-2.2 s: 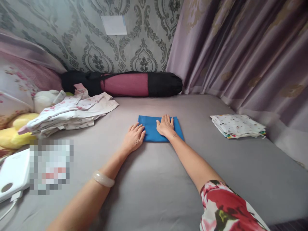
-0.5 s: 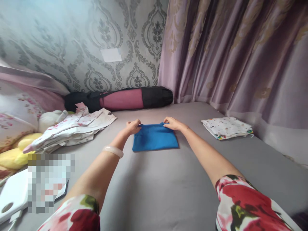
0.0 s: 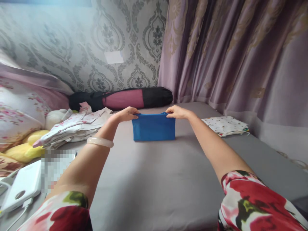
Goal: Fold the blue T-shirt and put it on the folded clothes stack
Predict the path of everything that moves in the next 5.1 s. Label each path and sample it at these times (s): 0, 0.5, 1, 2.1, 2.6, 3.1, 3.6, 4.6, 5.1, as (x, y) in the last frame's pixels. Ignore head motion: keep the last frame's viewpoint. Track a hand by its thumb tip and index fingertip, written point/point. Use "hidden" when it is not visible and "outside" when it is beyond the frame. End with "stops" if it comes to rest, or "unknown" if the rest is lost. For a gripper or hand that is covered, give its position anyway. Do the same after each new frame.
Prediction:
blue T-shirt: (154, 127) (154, 124) (154, 134) stops
left hand: (139, 118)/(140, 116) (136, 122)/(141, 121) (136, 144)/(145, 141) (152, 133)/(152, 127) (152, 132)/(150, 127) (151, 133)/(144, 126) (146, 134)/(142, 128) (147, 132)/(142, 127) (153, 135)/(148, 129)
right hand: (166, 117)/(164, 117) (170, 121)/(167, 122) (173, 142)/(168, 143) (154, 134)/(152, 127) (155, 131)/(158, 124) (159, 130)/(164, 124) (164, 131)/(166, 126) (161, 130)/(164, 125) (157, 133)/(159, 127)

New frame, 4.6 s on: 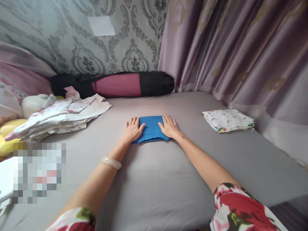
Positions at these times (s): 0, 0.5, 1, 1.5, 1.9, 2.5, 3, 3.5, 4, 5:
left hand: (144, 124)/(138, 118) (151, 128)/(146, 121) (147, 127)/(146, 121) (146, 127)/(144, 121) (141, 126)/(142, 124) (126, 125)/(128, 124) (122, 125)/(124, 124) (121, 125)/(124, 123) (120, 124)/(123, 123) (139, 129)/(142, 124)
right hand: (160, 123)/(163, 116) (155, 126)/(157, 119) (153, 127)/(154, 119) (149, 129)/(150, 121) (145, 123)/(147, 116) (142, 123)/(145, 117) (135, 124)/(139, 117) (129, 125)/(132, 118) (127, 130)/(130, 121) (142, 123)/(143, 117)

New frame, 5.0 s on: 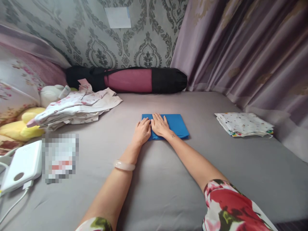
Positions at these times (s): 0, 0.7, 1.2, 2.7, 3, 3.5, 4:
left hand: (149, 126)/(152, 121) (155, 129)/(153, 121) (155, 129)/(152, 121) (164, 134)/(161, 126) (163, 133)/(160, 125) (142, 122)/(139, 125) (145, 122)/(142, 125)
right hand: (152, 120)/(153, 115) (158, 121)/(160, 115) (167, 117)/(170, 113) (166, 127)/(171, 120) (168, 126)/(172, 118) (184, 122)/(184, 127) (180, 123)/(181, 127)

